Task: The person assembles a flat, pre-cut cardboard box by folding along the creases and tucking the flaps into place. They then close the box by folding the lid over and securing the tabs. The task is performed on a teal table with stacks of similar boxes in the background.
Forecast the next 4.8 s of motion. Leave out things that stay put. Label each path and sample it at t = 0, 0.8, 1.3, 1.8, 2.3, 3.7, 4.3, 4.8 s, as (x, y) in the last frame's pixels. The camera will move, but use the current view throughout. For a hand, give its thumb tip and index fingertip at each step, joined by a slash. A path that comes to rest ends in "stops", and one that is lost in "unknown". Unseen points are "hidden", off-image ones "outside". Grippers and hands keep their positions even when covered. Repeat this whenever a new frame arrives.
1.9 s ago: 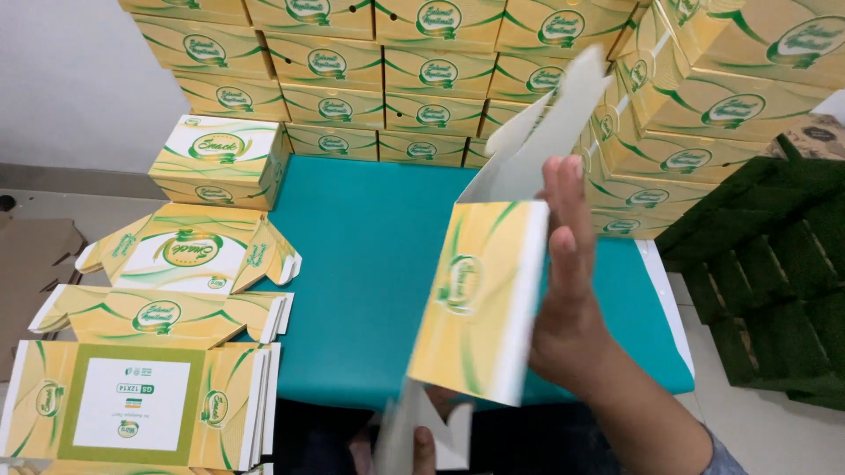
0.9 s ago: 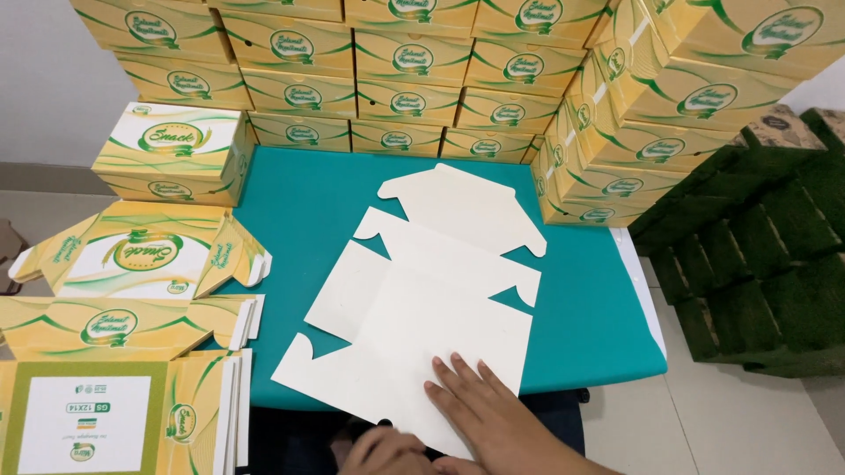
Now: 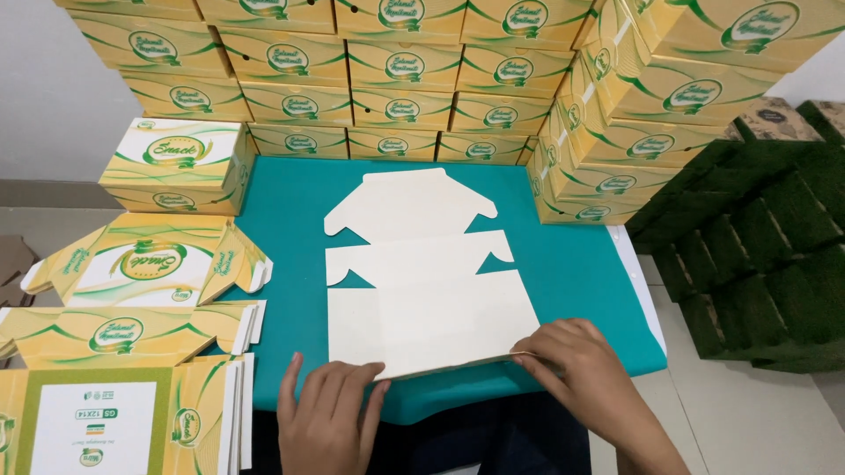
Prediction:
left hand: (386, 381)/(379, 370) (444, 409)/(429, 344) (436, 401)/(421, 345) (422, 425)/(395, 363) (391, 376)/(408, 354) (419, 327)/(406, 284) (405, 330)/(383, 288) (394, 327)/(339, 287)
right hand: (517, 362)/(511, 359) (420, 400)/(425, 338) (421, 407)/(446, 336) (471, 388)/(481, 341) (474, 367)/(466, 350) (433, 379)/(440, 315) (444, 371)/(443, 316) (492, 342)/(523, 281)

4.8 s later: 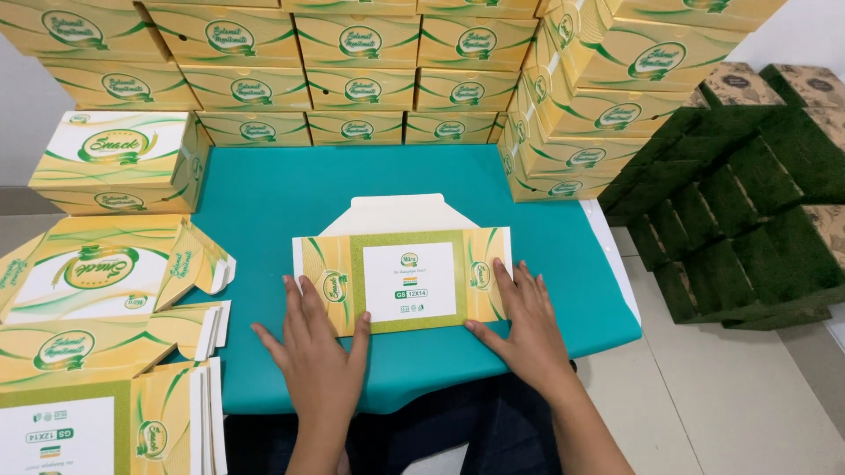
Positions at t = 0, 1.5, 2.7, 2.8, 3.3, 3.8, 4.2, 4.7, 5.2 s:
yellow and white cardboard snack box blank: (404, 270) (414, 271) (399, 255) (399, 256) (398, 256) (400, 257) (403, 253) (400, 255) (399, 266)
left hand: (365, 316)/(304, 279) (331, 304)/(341, 320) (440, 378)/(390, 308) (441, 378)/(390, 307) (414, 397)/(390, 308) (422, 393)/(393, 311) (383, 332)/(374, 304) (382, 333)/(374, 310) (304, 385)/(311, 335)
right hand: (468, 323)/(496, 259) (503, 264)/(547, 214) (429, 357)/(442, 298) (430, 357)/(450, 297) (411, 350)/(414, 298) (415, 353)/(421, 297) (443, 313)/(459, 269) (483, 263)/(480, 267) (508, 373)/(486, 353)

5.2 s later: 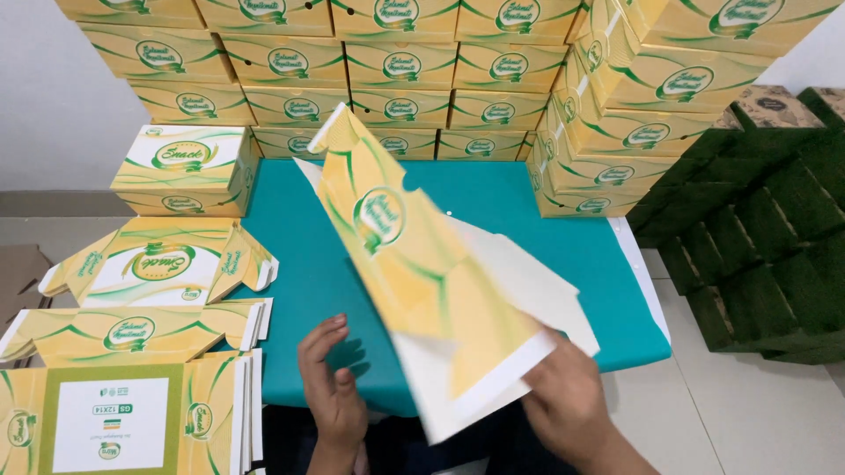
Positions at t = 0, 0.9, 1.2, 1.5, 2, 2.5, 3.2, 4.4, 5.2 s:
yellow and white cardboard snack box blank: (429, 270) (437, 297) (438, 295) (438, 291) (440, 291) (441, 291) (447, 289) (443, 291) (444, 283)
left hand: (339, 375)/(345, 332) (312, 378)/(314, 354) (288, 401)/(300, 351) (301, 407)/(299, 353) (299, 369)/(312, 349) (310, 339)/(278, 326) (336, 382)/(331, 337) (358, 382)/(350, 333) (355, 375)/(338, 332)
right hand: (530, 377)/(509, 357) (435, 401)/(415, 354) (433, 397)/(416, 350) (434, 390)/(416, 344) (436, 391)/(416, 344) (435, 392)/(418, 343) (343, 381)/(335, 334) (373, 397)/(368, 346) (434, 314)/(432, 306)

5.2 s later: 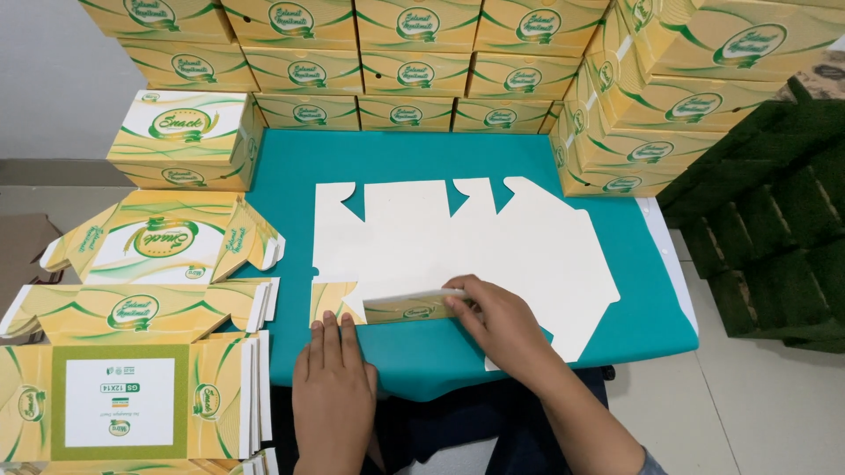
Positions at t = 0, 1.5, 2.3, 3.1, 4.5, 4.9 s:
left hand: (364, 359)/(347, 315) (383, 306)/(371, 266) (389, 309)/(381, 267) (384, 307)/(380, 267) (476, 329)/(492, 291) (476, 330)/(481, 288)
right hand: (448, 300)/(446, 291) (378, 354)/(377, 304) (440, 357)/(447, 308) (446, 380)/(452, 312) (499, 296)/(512, 252) (469, 321)/(463, 275)

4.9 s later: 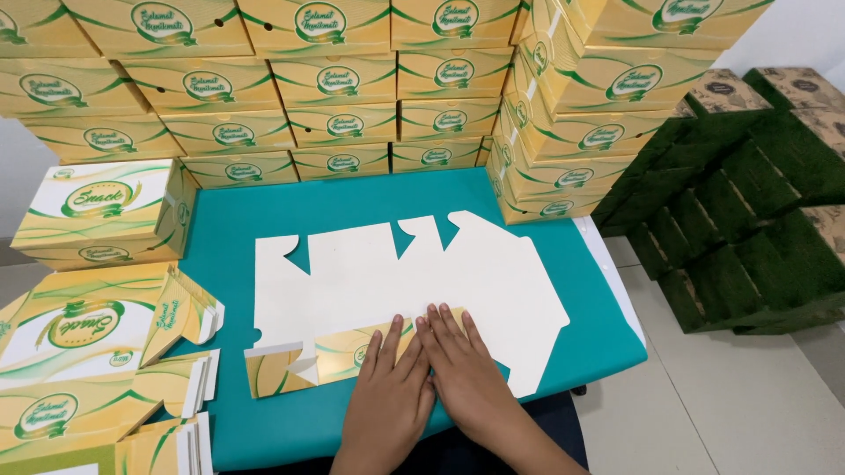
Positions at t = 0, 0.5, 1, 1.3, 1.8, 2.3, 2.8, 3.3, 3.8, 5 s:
left hand: (436, 377)/(436, 332) (433, 379)/(438, 330) (431, 379)/(439, 332) (432, 377)/(438, 330) (443, 382)/(436, 336) (494, 395)/(445, 332) (481, 371)/(464, 320) (496, 400)/(493, 348) (506, 411)/(488, 344) (507, 417)/(491, 342)
right hand: (430, 365)/(416, 320) (436, 380)/(434, 325) (444, 386)/(445, 335) (439, 380)/(436, 327) (499, 415)/(488, 349) (522, 408)/(505, 355) (520, 376)/(504, 360) (503, 337)/(509, 301) (483, 368)/(474, 324) (514, 376)/(529, 322)

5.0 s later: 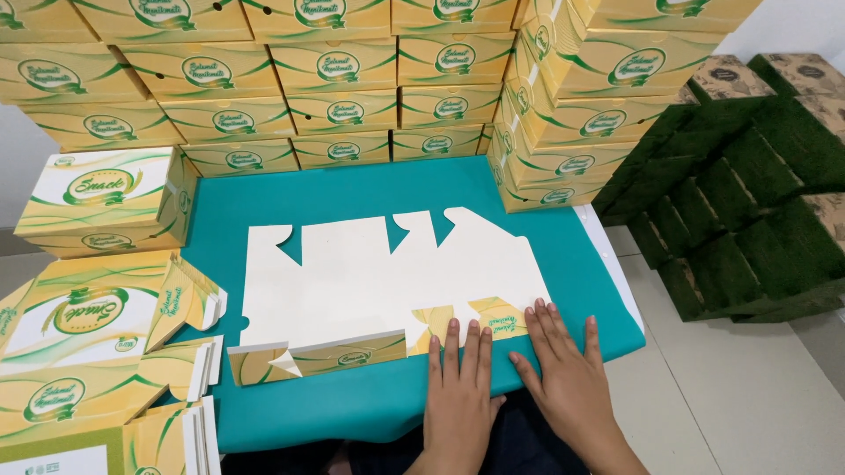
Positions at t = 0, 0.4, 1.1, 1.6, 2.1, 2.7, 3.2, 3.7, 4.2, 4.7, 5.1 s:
yellow and white cardboard snack box blank: (396, 286) (396, 288) (409, 298) (410, 313) (391, 289) (390, 286) (392, 288) (395, 292) (389, 338) (368, 342) (395, 324)
left hand: (505, 400)/(489, 327) (506, 402)/(489, 331) (471, 430)/(449, 396) (381, 459)/(390, 421) (360, 444)/(358, 428) (339, 441)/(360, 428) (360, 440)/(361, 434) (361, 446)/(362, 436) outside/(277, 463) (262, 466)/(275, 438) (248, 457)/(214, 397)
right hand: (512, 360)/(527, 307) (558, 321)/(535, 292) (529, 424)/(517, 414) (390, 461)/(377, 467) (368, 437)/(360, 422) (372, 444)/(349, 410) (419, 421)/(385, 389) (446, 417)/(431, 380) (464, 430)/(441, 362) (402, 414)/(382, 380) (414, 380)/(405, 342)

